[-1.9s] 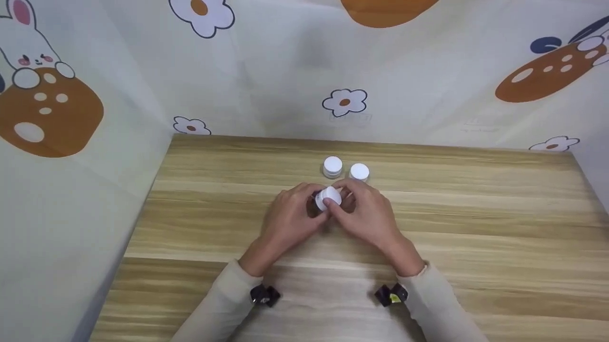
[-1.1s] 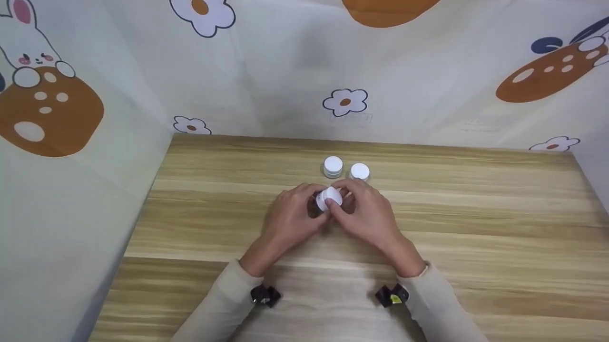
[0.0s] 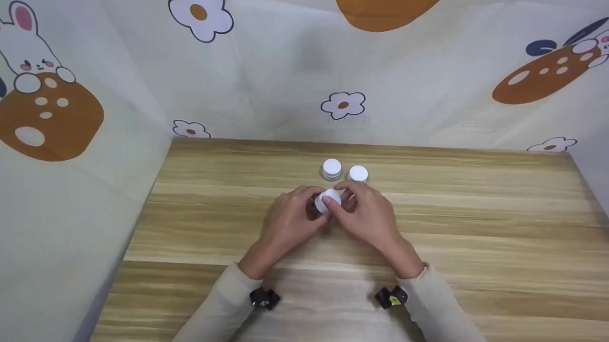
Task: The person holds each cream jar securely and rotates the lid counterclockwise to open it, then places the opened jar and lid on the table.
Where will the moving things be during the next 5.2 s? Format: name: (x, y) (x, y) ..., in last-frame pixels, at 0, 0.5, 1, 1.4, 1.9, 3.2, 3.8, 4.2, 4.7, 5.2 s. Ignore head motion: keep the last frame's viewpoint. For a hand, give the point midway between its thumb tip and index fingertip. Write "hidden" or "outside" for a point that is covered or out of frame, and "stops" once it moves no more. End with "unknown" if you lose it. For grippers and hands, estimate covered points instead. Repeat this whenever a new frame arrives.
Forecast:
left hand: (325, 205) (324, 205) (325, 205) (325, 206) (325, 207) (318, 208) (317, 207) (316, 205) (320, 204) (328, 189)
right hand: (326, 199) (325, 200) (324, 200) (325, 201) (325, 196) (329, 209) (334, 212) (334, 212) (335, 206) (361, 178)

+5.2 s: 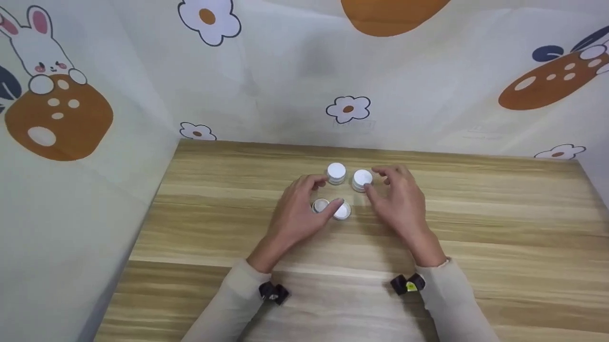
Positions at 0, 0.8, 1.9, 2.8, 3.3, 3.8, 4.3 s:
small cream jar: (362, 183) (360, 183) (349, 189) (337, 199) stops
white round jar lid: (363, 177) (362, 177) (355, 184) (344, 193) stops
right hand: (365, 182) (357, 183) (348, 190) (339, 192) stops

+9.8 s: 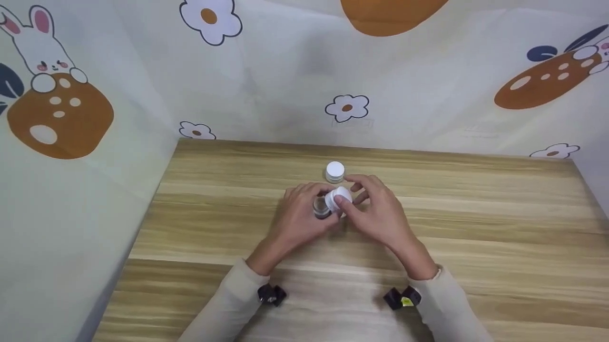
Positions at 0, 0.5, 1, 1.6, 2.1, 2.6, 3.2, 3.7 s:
small cream jar: (333, 201) (335, 203) (334, 204) (323, 213) (319, 223) stops
white round jar lid: (342, 197) (342, 198) (342, 199) (339, 210) (338, 224) stops
left hand: (334, 204) (335, 206) (336, 206) (322, 216) (316, 227) (316, 230) (316, 230) (291, 217)
right hand: (337, 193) (335, 201) (335, 200) (332, 215) (332, 229) (338, 234) (338, 233) (353, 214)

